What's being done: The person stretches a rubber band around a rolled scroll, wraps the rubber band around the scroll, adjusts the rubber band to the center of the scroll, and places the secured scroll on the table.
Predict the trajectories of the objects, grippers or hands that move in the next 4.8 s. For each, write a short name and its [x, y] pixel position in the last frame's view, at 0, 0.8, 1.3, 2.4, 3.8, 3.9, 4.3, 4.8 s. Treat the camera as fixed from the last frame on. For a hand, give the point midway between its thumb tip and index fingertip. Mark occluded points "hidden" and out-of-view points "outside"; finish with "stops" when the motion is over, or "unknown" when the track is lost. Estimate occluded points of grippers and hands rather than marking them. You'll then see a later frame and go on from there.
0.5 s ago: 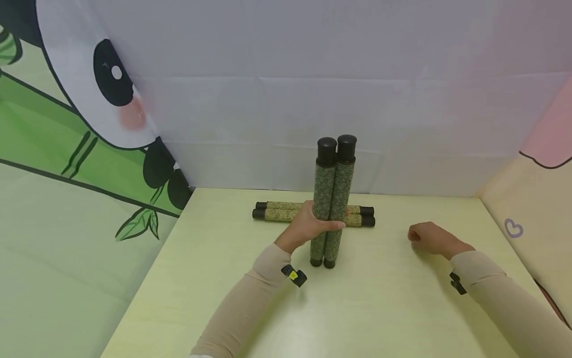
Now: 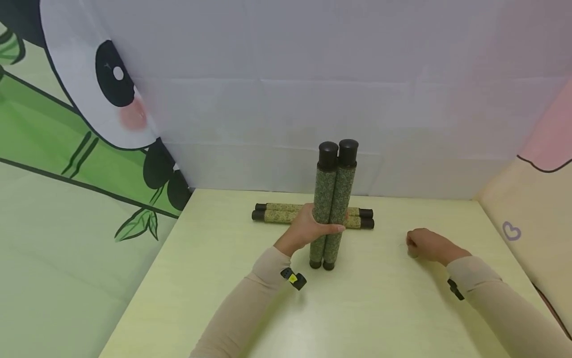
white rubber band: hidden [409, 248] [406, 239] [405, 224] stops
right hand: [402, 247] [394, 245] [393, 238] [398, 215] [390, 220] [391, 221] [388, 220] [391, 212]

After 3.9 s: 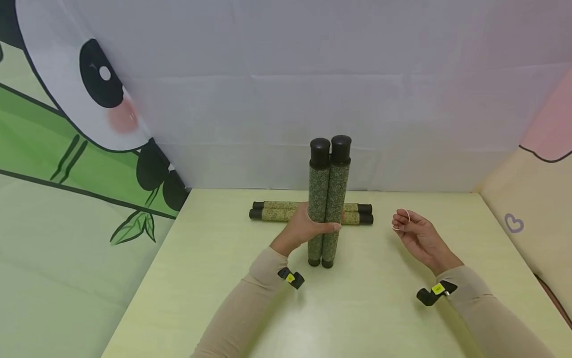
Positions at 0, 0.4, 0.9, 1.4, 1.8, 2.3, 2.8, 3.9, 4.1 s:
white rubber band: [403, 220] [402, 218] [403, 218] [392, 214] [386, 204] [369, 166] [336, 156] [307, 161] [308, 171]
right hand: [390, 217] [387, 216] [390, 208] [378, 200] [364, 195] [347, 165] [319, 155] [298, 166] [300, 173]

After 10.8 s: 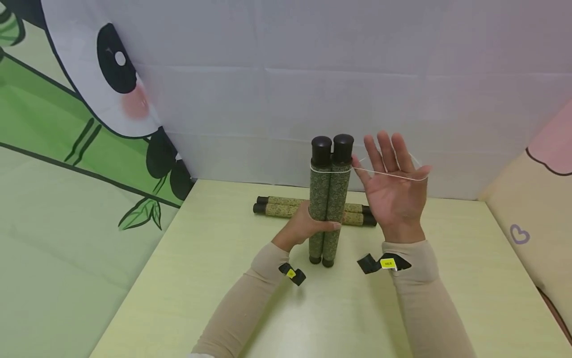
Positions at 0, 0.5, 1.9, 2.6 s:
white rubber band: [369, 171] [355, 171] [331, 155] [324, 164]
right hand: [400, 150] [358, 155] [318, 155] [313, 164]

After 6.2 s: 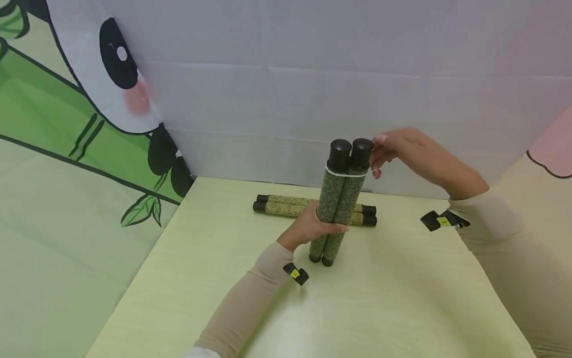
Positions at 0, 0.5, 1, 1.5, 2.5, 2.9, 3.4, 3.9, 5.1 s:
green patterned double-roll scroll with black ends: [336, 205] [339, 198] [339, 199] [338, 199] [338, 200] [339, 200] [340, 198] [345, 200] [345, 221]
white rubber band: [346, 175] [351, 167] [352, 167] [351, 167] [345, 169] [340, 166] [336, 156] [344, 142] [342, 153]
left hand: [337, 218] [341, 212] [341, 213] [340, 213] [341, 214] [344, 213] [339, 219] [345, 222] [348, 235]
right hand: [361, 149] [366, 170] [368, 168] [365, 166] [355, 153] [333, 156] [328, 146] [334, 131] [330, 149]

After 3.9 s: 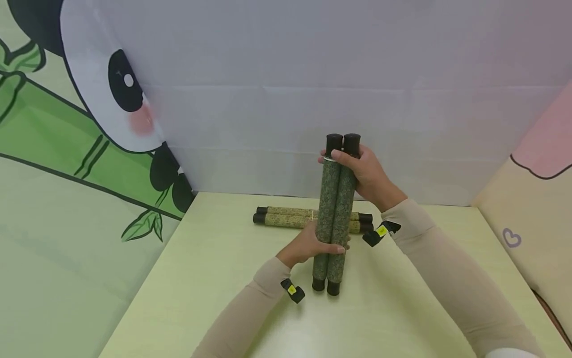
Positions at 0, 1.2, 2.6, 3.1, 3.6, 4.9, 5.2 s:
green patterned double-roll scroll with black ends: [334, 215] [336, 236] [336, 236] [332, 231] [335, 234] stops
white rubber band: [332, 159] [333, 169] [337, 170] [336, 168] [334, 169] [339, 176] [338, 178]
left hand: [336, 236] [339, 249] [339, 248] [336, 243] [338, 244] stops
right hand: [322, 148] [322, 165] [320, 172] [320, 174] [320, 165] [325, 169] [321, 177]

